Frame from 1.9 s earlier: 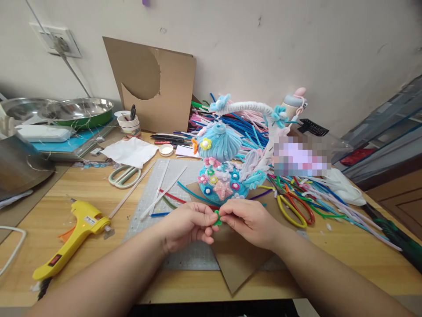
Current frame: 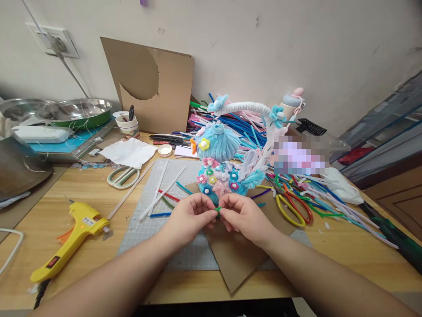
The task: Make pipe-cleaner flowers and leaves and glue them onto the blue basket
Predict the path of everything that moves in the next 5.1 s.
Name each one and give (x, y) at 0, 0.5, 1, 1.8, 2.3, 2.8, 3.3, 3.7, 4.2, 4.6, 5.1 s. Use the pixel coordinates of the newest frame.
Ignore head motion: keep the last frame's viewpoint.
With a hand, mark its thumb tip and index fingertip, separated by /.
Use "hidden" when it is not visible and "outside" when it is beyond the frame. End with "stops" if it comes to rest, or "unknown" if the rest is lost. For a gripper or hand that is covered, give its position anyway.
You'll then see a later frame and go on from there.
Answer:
small green pipe-cleaner coil: (218, 210) (219, 208) (216, 208) (214, 204) (212, 208) (216, 219) (216, 212) (213, 205) (215, 214) stops

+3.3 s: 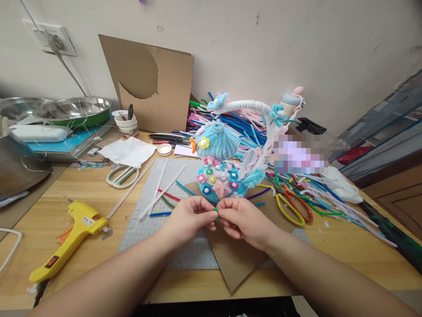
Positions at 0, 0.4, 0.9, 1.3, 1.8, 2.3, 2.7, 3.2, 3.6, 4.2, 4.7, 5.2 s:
left hand: (224, 214)/(214, 214) (217, 205)/(209, 204) (221, 212)/(216, 212) (221, 210)/(215, 209) (220, 212)/(215, 211) (219, 211)/(215, 210) (215, 201)/(213, 206) (220, 208)/(212, 203) (216, 211)/(214, 212) (217, 211)/(213, 217) (218, 209)/(213, 209) (214, 213)/(212, 216)

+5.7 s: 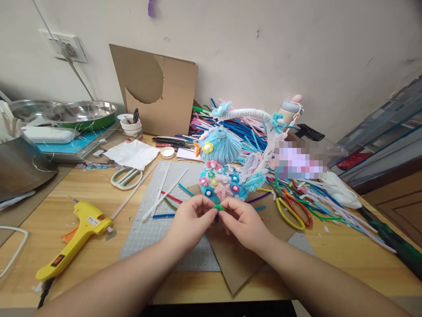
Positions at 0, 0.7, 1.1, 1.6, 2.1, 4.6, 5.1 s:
small green pipe-cleaner coil: (218, 208) (220, 210) (219, 208) (218, 209) (218, 209) (205, 245) (200, 239)
left hand: (220, 210)/(215, 210) (217, 213)/(214, 217) (221, 211)/(215, 212) (214, 213)/(218, 218) (216, 212)/(218, 212) (202, 240)/(198, 243) (204, 218)/(191, 227)

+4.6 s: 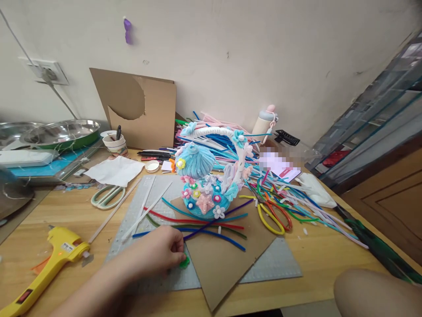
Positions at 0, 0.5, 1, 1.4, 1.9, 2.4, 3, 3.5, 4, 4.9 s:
short white pipe-cleaner piece: hidden hidden hidden hidden (303, 174) (270, 200) (195, 227) (195, 234) stops
left hand: (182, 257)/(178, 261) (181, 234)/(169, 245) (183, 230)/(174, 243) (184, 235)/(179, 246) (185, 240)/(181, 248) (193, 242)/(194, 241) (191, 231)/(189, 238) (186, 231)/(184, 241) (191, 232)/(188, 238) (196, 234)/(191, 237)

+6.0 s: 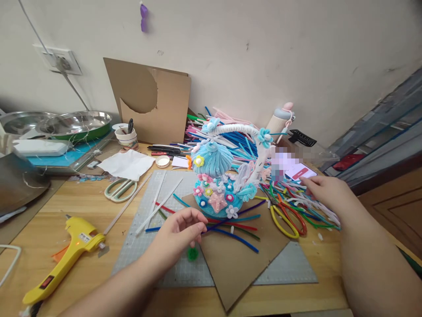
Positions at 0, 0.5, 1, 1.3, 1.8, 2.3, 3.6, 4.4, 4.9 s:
long white pipe cleaner: hidden hidden (295, 145) (314, 175) (294, 250) (281, 234) (273, 269) (210, 241) (205, 240)
left hand: (209, 224)/(206, 224) (208, 222)/(205, 224) (209, 225)/(206, 228) (214, 236)/(211, 238) (218, 249)/(216, 248) (213, 241)/(211, 245) (201, 233)/(202, 236) (206, 244)/(208, 251) (203, 234)/(201, 236)

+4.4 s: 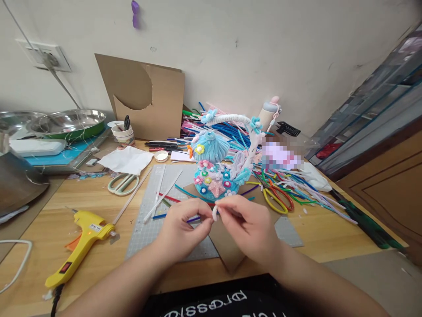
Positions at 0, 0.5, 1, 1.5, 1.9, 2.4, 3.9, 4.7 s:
long white pipe cleaner: (215, 213) (210, 215) (212, 211) (227, 238) (282, 274) (318, 276) outside (262, 157)
left hand: (211, 217)/(214, 222) (208, 210)/(207, 212) (209, 213)/(210, 215) (221, 237)/(225, 241) (266, 269)/(279, 282) outside (290, 271)/(306, 273) (260, 211)/(256, 220)
right hand: (222, 212)/(213, 214) (217, 231)/(215, 239) (215, 217)/(211, 225) (224, 240)/(229, 251) (293, 272)/(291, 285) outside (310, 266)/(301, 262) (263, 218)/(260, 221)

